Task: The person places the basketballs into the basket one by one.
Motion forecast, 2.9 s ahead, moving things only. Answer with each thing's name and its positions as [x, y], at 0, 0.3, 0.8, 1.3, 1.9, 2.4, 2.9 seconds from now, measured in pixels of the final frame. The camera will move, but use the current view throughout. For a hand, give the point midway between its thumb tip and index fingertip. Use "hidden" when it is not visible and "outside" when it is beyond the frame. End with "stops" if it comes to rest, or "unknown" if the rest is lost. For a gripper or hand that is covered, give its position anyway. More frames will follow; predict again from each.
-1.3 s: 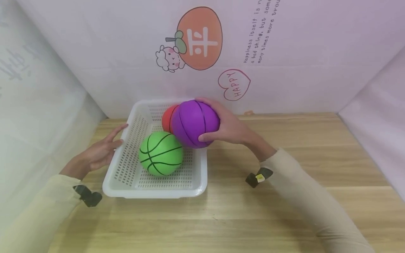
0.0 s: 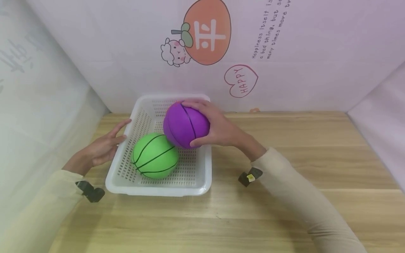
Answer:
purple basketball: [187, 125] [183, 127] [181, 127] [185, 133] [184, 133] stops
right hand: [190, 124] [187, 126] [187, 128] [193, 128] [196, 131] [188, 129] [192, 135]

